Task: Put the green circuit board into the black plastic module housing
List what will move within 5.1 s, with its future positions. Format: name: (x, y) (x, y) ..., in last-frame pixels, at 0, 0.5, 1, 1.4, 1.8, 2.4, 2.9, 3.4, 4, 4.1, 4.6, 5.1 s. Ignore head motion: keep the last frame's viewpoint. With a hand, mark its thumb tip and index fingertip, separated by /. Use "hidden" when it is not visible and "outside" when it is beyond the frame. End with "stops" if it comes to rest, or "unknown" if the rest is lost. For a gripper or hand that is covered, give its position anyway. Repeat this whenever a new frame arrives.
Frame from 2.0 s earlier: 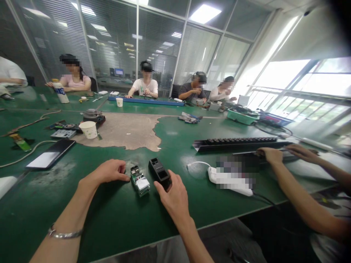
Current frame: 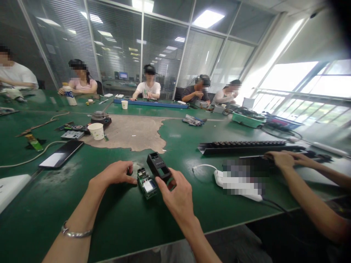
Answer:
black plastic module housing: (160, 169) (164, 176) (163, 177) (159, 172) (147, 178) (147, 183) (148, 183) (162, 172) (162, 174) (162, 174) (157, 173) (146, 180)
right hand: (161, 178)/(164, 171) (166, 183)/(169, 176) (166, 185)/(168, 176) (162, 184)/(165, 176) (147, 187)/(151, 177) (148, 194)/(153, 183) (148, 192)/(151, 185) (165, 181)/(166, 173) (165, 184)/(169, 173) (165, 183)/(169, 174) (161, 183)/(163, 177) (148, 189)/(152, 181)

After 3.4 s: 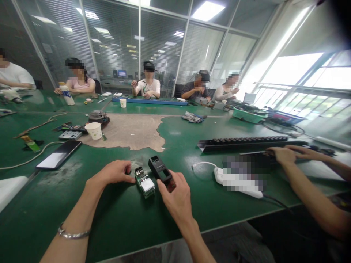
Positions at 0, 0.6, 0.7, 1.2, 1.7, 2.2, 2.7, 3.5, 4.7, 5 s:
black plastic module housing: (160, 171) (161, 173) (160, 173) (154, 173) (144, 180) (144, 184) (148, 170) (160, 172) (144, 178) (144, 181)
right hand: (162, 180)/(164, 173) (163, 183)/(168, 172) (163, 183)/(167, 172) (158, 182)/(161, 177) (145, 188)/(150, 181) (144, 195)/(151, 183) (151, 183)/(154, 174) (162, 181)/(168, 171) (145, 189)/(150, 183) (145, 192)/(151, 188)

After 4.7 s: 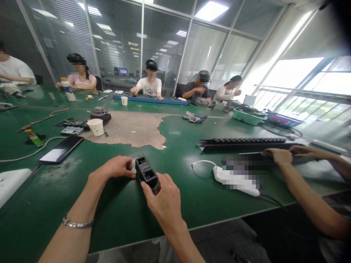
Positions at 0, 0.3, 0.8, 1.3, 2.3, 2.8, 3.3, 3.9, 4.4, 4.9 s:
black plastic module housing: (146, 173) (146, 176) (147, 178) (155, 162) (163, 171) (151, 169) (146, 174) (146, 178) (158, 161) (161, 170)
right hand: (147, 183)/(152, 177) (147, 186)/(152, 182) (146, 188)/(153, 178) (157, 174)/(160, 167) (165, 180)/(167, 172) (154, 180)/(157, 175) (147, 185)/(152, 178) (146, 189)/(152, 179) (160, 174)/(162, 166) (163, 177)/(165, 171)

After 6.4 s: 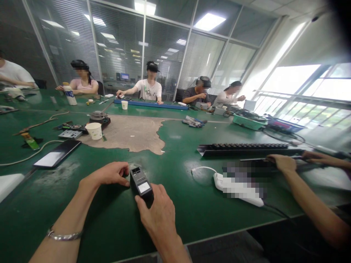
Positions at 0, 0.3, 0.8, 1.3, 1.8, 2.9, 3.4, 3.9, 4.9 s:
black plastic module housing: (141, 185) (142, 179) (155, 176) (155, 178) (155, 176) (140, 187) (131, 174) (131, 166) (151, 159)
green circuit board with display: (143, 186) (142, 186) (141, 186) (141, 186) (141, 187) hidden (132, 176) (131, 168) (130, 168)
left hand: (129, 185)/(127, 176) (130, 184)/(127, 175) (130, 184)/(127, 176) (131, 183)/(127, 176) (131, 183)/(128, 176) (127, 181)/(125, 174) (118, 169)/(119, 163) (124, 173)/(120, 152) (125, 166)/(124, 163)
right hand: (141, 198)/(146, 190) (143, 191)/(147, 183) (158, 185)/(160, 178) (157, 191)/(162, 180) (159, 187)/(164, 187) (140, 202)/(149, 194) (130, 184)/(139, 178) (129, 175)/(135, 169) (154, 166)/(158, 163)

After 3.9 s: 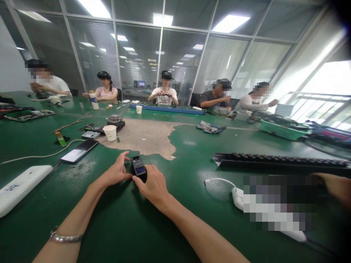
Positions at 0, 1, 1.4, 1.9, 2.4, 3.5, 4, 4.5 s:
black plastic module housing: (139, 168) (160, 163) (145, 161) (141, 165) (142, 161) (142, 168) (142, 163) (158, 159)
left hand: (132, 174)/(130, 154) (134, 167)/(133, 165) (133, 169)/(132, 168) (132, 171)/(132, 167) (133, 171)/(132, 169) (132, 173)/(133, 164) (133, 172)/(134, 164) (133, 172)/(132, 169)
right hand: (136, 177)/(143, 171) (163, 171)/(167, 168) (148, 167)/(150, 164) (143, 171)/(145, 166) (146, 168)/(148, 160) (143, 176)/(146, 165) (145, 173)/(147, 162) (161, 164)/(162, 158)

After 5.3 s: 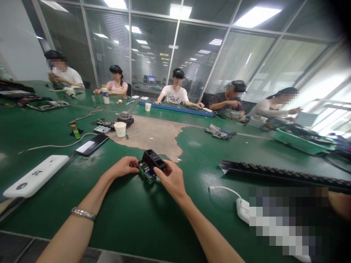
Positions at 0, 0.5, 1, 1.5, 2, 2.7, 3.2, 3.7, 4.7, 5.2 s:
black plastic module housing: (155, 161) (147, 167) (148, 170) (160, 153) (162, 163) (152, 162) (148, 165) (149, 168) (153, 159) (164, 162)
left hand: (140, 171)/(138, 169) (138, 172)/(136, 168) (138, 171)/(138, 165) (140, 170)/(139, 166) (140, 169)/(138, 169) (139, 169)/(138, 169) (135, 168)/(137, 166) (140, 171)/(141, 162) (140, 173)/(141, 163) (141, 170)/(141, 167)
right hand: (157, 168)/(160, 163) (149, 177)/(152, 167) (150, 179)/(153, 169) (164, 165)/(167, 155) (165, 168)/(167, 160) (155, 170)/(158, 160) (150, 174)/(152, 164) (152, 177)/(154, 168) (158, 169)/(160, 159) (166, 168)/(169, 162)

